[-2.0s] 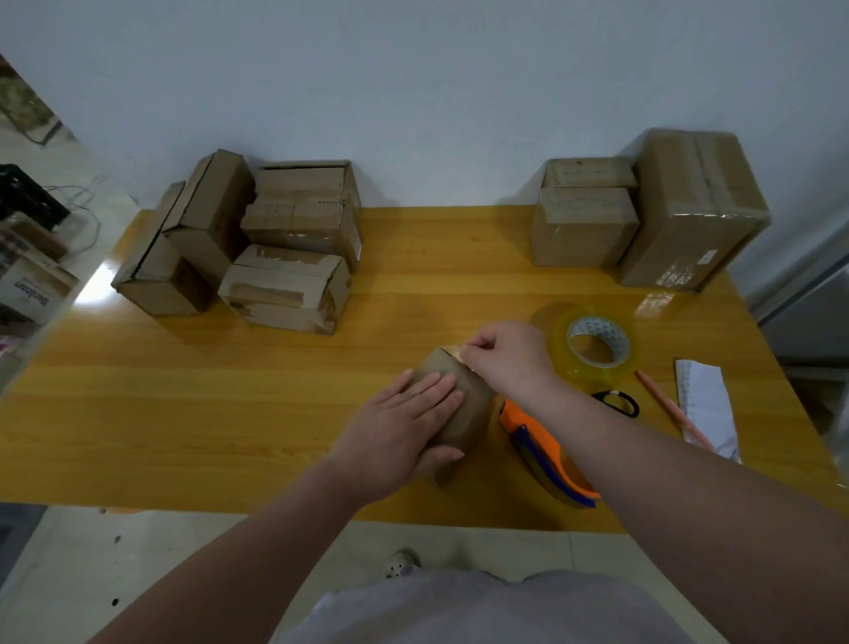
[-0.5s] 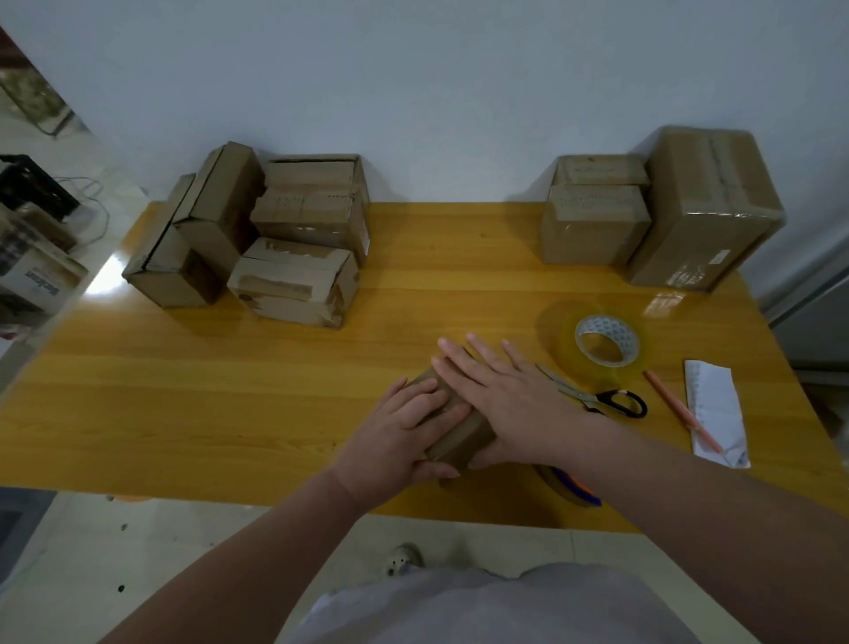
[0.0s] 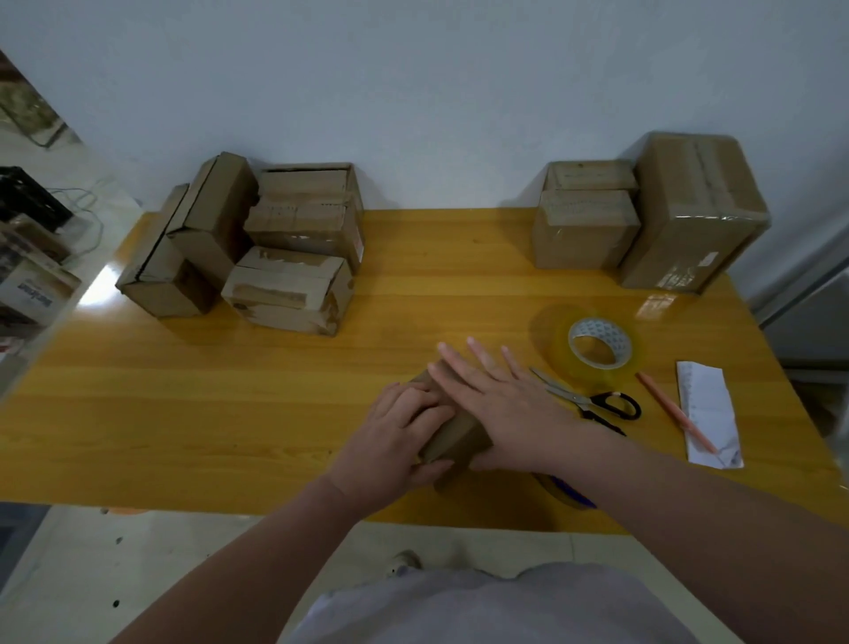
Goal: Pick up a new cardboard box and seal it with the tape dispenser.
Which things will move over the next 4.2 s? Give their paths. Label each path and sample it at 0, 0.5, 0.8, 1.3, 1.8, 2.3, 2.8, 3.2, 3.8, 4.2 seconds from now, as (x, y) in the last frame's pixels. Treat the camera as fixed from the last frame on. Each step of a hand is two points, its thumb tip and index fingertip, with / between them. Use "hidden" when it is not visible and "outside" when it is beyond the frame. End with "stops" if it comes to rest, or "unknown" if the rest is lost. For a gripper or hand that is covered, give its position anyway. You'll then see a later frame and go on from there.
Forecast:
small brown cardboard box: (451, 428) (425, 401) (431, 367) (447, 368) (456, 365) (461, 376) stops
orange and blue tape dispenser: (566, 489) (566, 489) (566, 489) (558, 446) (551, 414) (589, 365) (561, 370) (574, 399) (554, 414) (557, 419)
left hand: (453, 461)/(451, 409) (393, 436)/(398, 344) (401, 371)/(382, 340) (436, 399)/(420, 344) (427, 379)/(425, 347) (447, 317)/(468, 350) (433, 358)/(425, 356) (388, 384)/(388, 397) (385, 388)/(388, 410) (399, 396)/(402, 419)
right hand: (463, 458)/(432, 354) (461, 448)/(454, 340) (432, 422)/(475, 324) (511, 438)/(531, 401) (560, 415)/(553, 390) (520, 403)/(544, 317) (519, 392)/(510, 308) (557, 424)/(532, 346) (548, 434)/(519, 363) (545, 437)/(525, 366)

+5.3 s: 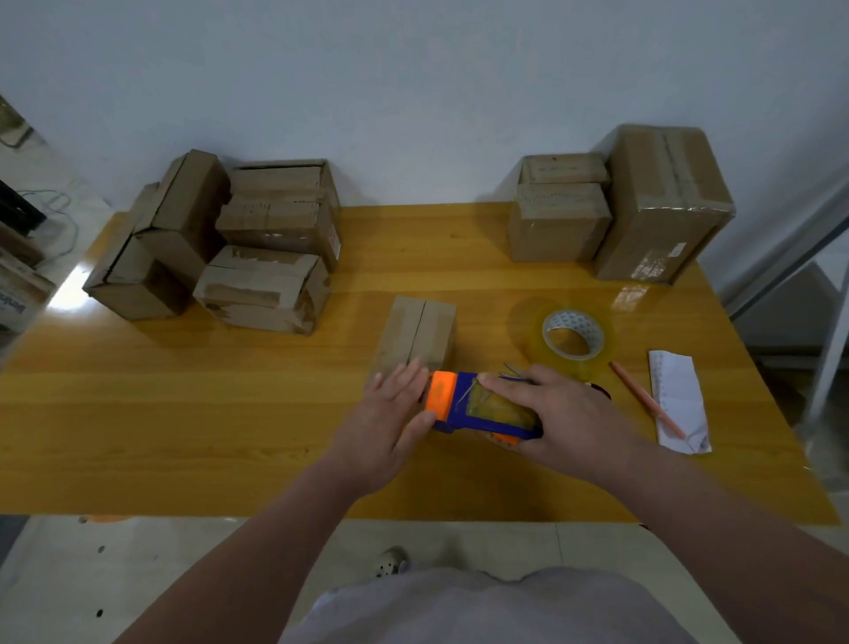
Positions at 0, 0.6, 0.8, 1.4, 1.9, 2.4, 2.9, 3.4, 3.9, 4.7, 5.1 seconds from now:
small brown cardboard box: (414, 351) (422, 352) (427, 353) (424, 353) (414, 357) (410, 360) (389, 424) (383, 448) (396, 408) (394, 413) (402, 408)
orange and blue tape dispenser: (491, 406) (529, 410) (531, 416) (523, 445) (534, 414) (521, 441) (491, 466) stops
left hand: (431, 412)/(425, 363) (443, 420)/(434, 370) (448, 423)/(440, 373) (441, 400)/(439, 372) (386, 410)/(366, 347) (377, 365)/(358, 336) (385, 361)/(365, 378) (364, 396)/(362, 402) (397, 387)/(383, 354) (395, 399)/(396, 349) (419, 411)/(426, 373)
right hand: (492, 434)/(477, 361) (522, 446)/(510, 370) (519, 443)/(502, 374) (502, 430)/(472, 392) (522, 455)/(505, 395) (478, 420)/(477, 364) (415, 494)/(429, 354) (432, 501)/(421, 375) (402, 468)/(443, 364) (412, 343)/(413, 357) (421, 355)/(427, 365)

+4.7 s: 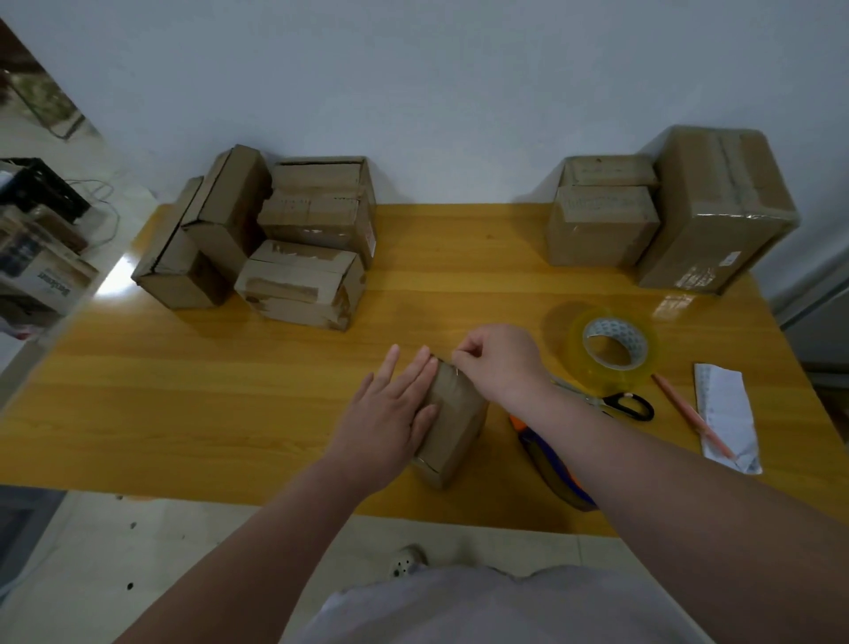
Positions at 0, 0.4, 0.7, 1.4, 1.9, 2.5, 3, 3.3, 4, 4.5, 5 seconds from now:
small brown cardboard box: (448, 420) (456, 414) (453, 410) (445, 409) (438, 412) (441, 415) (451, 413) (445, 423) (455, 401) (443, 393) (436, 324)
left hand: (438, 403)/(437, 351) (462, 415)/(467, 376) (472, 444)/(466, 393) (458, 454)/(462, 408) (430, 469)/(451, 416) (432, 469)/(454, 420) (455, 459)/(437, 400) (463, 443)/(427, 352) (449, 351)/(437, 352) (397, 312)/(409, 337) (380, 271)/(393, 279)
right hand: (453, 346)/(453, 359) (462, 358)/(468, 368) (485, 426)/(479, 383) (475, 388)/(472, 374) (452, 433)/(462, 384) (457, 450)/(443, 343) (461, 446)/(445, 339) (471, 459)/(434, 376) (480, 447)/(483, 338) (463, 437)/(467, 326) (456, 358)/(455, 262)

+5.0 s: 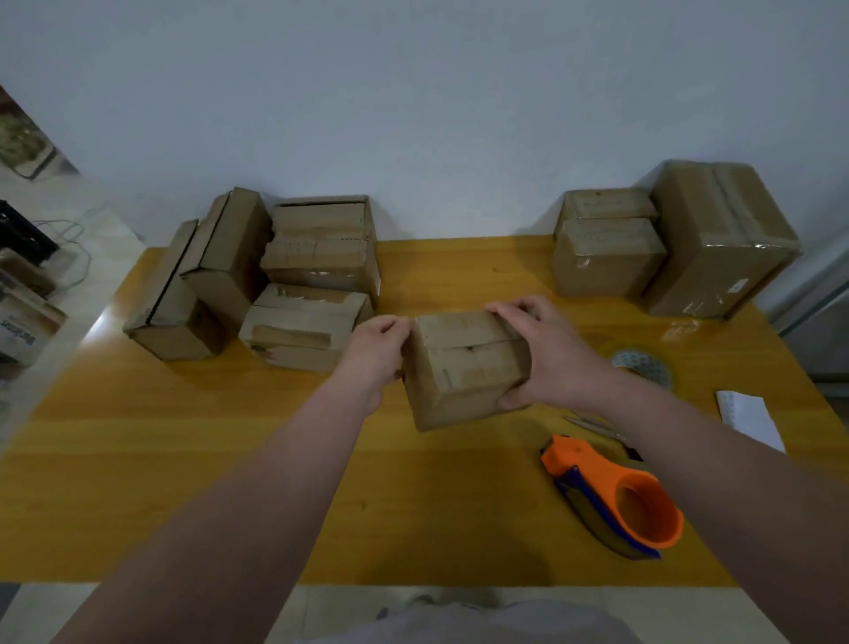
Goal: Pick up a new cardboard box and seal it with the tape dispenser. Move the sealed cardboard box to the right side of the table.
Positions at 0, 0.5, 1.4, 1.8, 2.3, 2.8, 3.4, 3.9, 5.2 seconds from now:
small brown cardboard box: (466, 368) (574, 285) (632, 292) (623, 294) stops
orange and blue tape dispenser: (612, 495) (612, 495) (612, 495) (612, 495) (612, 495) (625, 497) (598, 478) (454, 375) (449, 397)
cardboard box with torn patches: (304, 328) (304, 328) (304, 328) (310, 328) (321, 339) (390, 412) (422, 437) (413, 442) (407, 447)
left hand: (407, 317)/(419, 324) (485, 263)/(493, 270) (475, 274)/(478, 278) (340, 306)/(327, 284) (352, 373)/(335, 338) (428, 467)/(417, 411) (412, 481)/(406, 396) (409, 484)/(389, 384) (378, 399)/(382, 393)
right hand: (494, 406)/(484, 304) (589, 307)/(600, 237) (593, 310)/(572, 283) (515, 327)/(492, 303) (433, 398)/(430, 356) (519, 467)/(527, 428) (577, 488)/(579, 441) (469, 352)/(455, 343) (462, 427)/(456, 379)

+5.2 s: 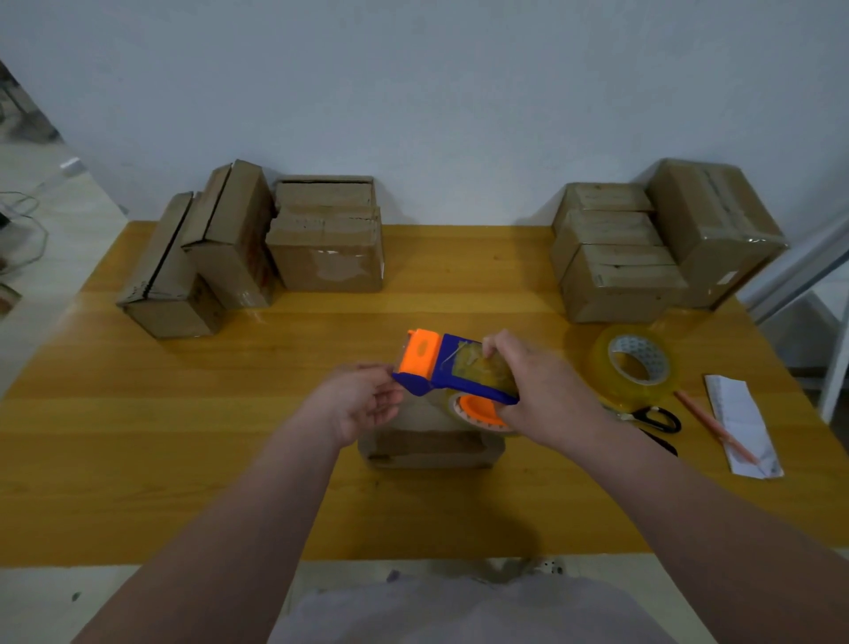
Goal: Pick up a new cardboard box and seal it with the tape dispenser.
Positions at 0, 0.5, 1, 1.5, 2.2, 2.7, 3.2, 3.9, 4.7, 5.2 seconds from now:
orange and blue tape dispenser: (467, 376) (477, 384) (473, 383) (476, 383) (473, 382) (558, 395) (547, 395) (533, 391) (530, 390) (552, 419)
cardboard box with torn patches: (431, 428) (431, 428) (431, 428) (434, 417) (438, 418) (448, 405) (446, 388) (422, 377) (425, 378) (433, 382)
left hand: (398, 376)/(403, 370) (331, 402)/(332, 415) (354, 405)/(354, 426) (379, 400)/(380, 384) (441, 434)/(405, 349) (459, 422)/(405, 350) (528, 435)/(472, 360) (490, 428)/(459, 362) (491, 431)/(461, 363) (490, 415)/(462, 358)
right hand: (487, 402)/(484, 355) (505, 393)/(477, 350) (495, 392)/(466, 342) (492, 395)/(475, 344) (482, 398)/(469, 344) (561, 417)/(547, 371) (551, 415)/(537, 366) (560, 422)/(525, 371) (512, 380)/(489, 364) (526, 414)/(515, 384)

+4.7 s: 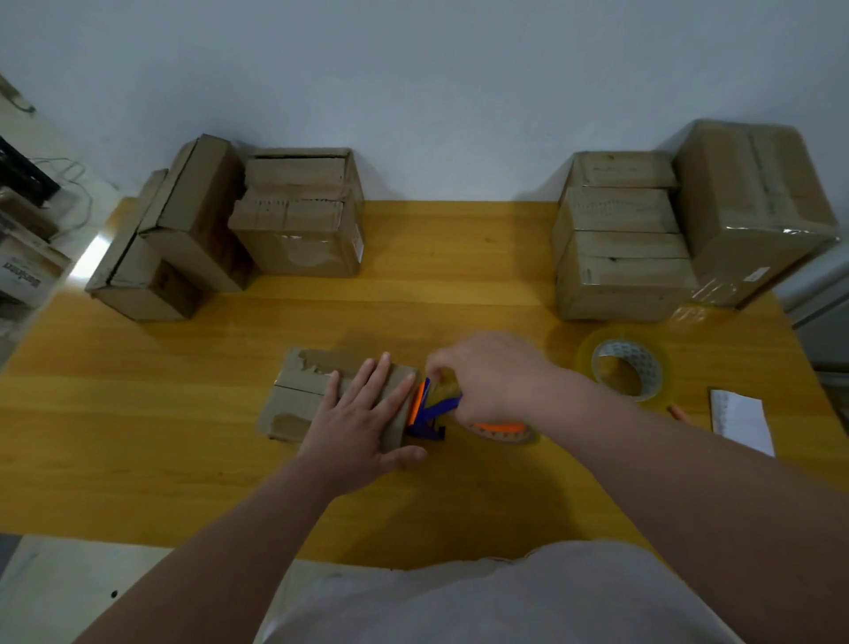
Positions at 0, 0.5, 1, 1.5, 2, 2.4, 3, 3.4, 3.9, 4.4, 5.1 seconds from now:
orange and blue tape dispenser: (464, 413) (493, 443) (537, 403) (533, 408) (538, 412) (529, 411) (471, 375) (382, 420) (383, 416) (394, 413) (441, 453)
cardboard box with torn patches: (337, 398) (335, 409) (338, 407) (340, 405) (325, 412) (372, 389) (345, 423) stops
left hand: (427, 450)/(412, 369) (422, 435)/(410, 364) (419, 385)/(402, 356) (402, 406)/(401, 342) (386, 462)/(345, 376) (350, 433)/(402, 385) (364, 388)/(373, 371) (335, 362)/(356, 383) (327, 376)/(347, 370) (338, 382)/(340, 378) (326, 408)/(312, 434)
right hand: (452, 398)/(431, 377) (467, 434)/(465, 397) (525, 433)/(507, 396) (502, 433)/(498, 405) (424, 424)/(410, 382) (509, 429)/(510, 397) (455, 392)/(505, 328) (403, 447)/(404, 358) (406, 445)/(405, 354) (418, 444)/(404, 351) (458, 487)/(439, 401)

